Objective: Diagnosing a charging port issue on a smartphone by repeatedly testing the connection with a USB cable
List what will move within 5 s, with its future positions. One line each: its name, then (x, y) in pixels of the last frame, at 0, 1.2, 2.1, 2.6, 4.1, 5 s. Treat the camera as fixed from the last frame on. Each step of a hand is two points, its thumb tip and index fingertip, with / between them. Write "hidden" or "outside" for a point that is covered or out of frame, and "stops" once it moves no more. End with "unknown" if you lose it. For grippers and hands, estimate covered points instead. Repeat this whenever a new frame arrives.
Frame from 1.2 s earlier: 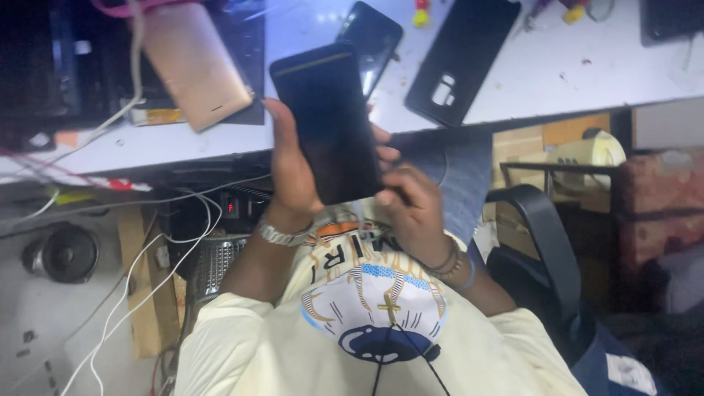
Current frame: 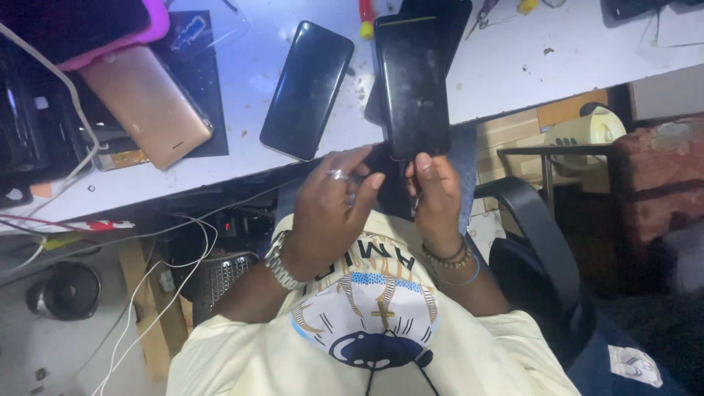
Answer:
black curved-edge smartphone: (412, 87) (414, 115) (415, 92) (410, 94) stops
silver-rimmed smartphone with rounded corners: (307, 90) (307, 90) (307, 90) (305, 80) (270, 140) (217, 163)
USB cable with white plug: (416, 198) (418, 201) (420, 188) (360, 217) (331, 201) (338, 207)
left hand: (380, 176)/(369, 143) (364, 124)/(452, 133) (366, 149)/(417, 158) (338, 117)/(276, 66) (223, 119)/(304, 99) (208, 154)/(324, 146)
right hand: (424, 154)/(407, 173) (421, 193)/(408, 205) (427, 170)/(407, 172) (358, 218)/(356, 221) (328, 210)/(339, 222) (336, 212)/(344, 229)

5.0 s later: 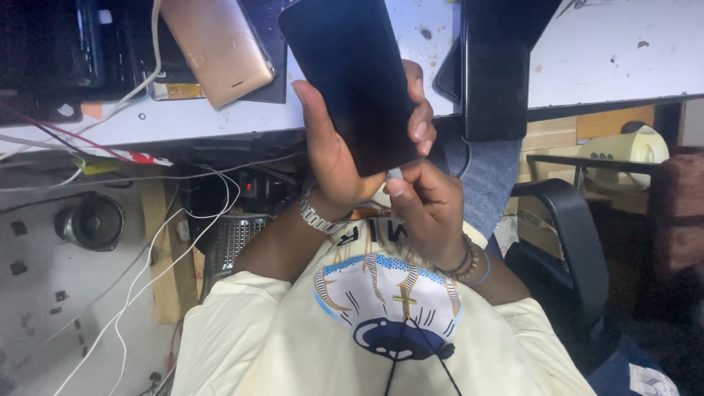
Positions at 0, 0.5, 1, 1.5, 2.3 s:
silver-rimmed smartphone with rounded corners: (352, 79) (349, 80) (355, 84) (362, 87) (335, 63)
USB cable with white plug: (395, 176) (385, 177) (387, 178) (389, 178) (378, 189)
left hand: (294, 89)/(415, 101) (294, 86)/(406, 101) (297, 88)/(411, 105) (306, 88)/(416, 105) (280, 68)/(379, 46)
right hand: (393, 180)/(396, 200) (404, 176)/(396, 179) (401, 178)/(396, 186) (393, 182)/(396, 191) (380, 198)/(382, 198)

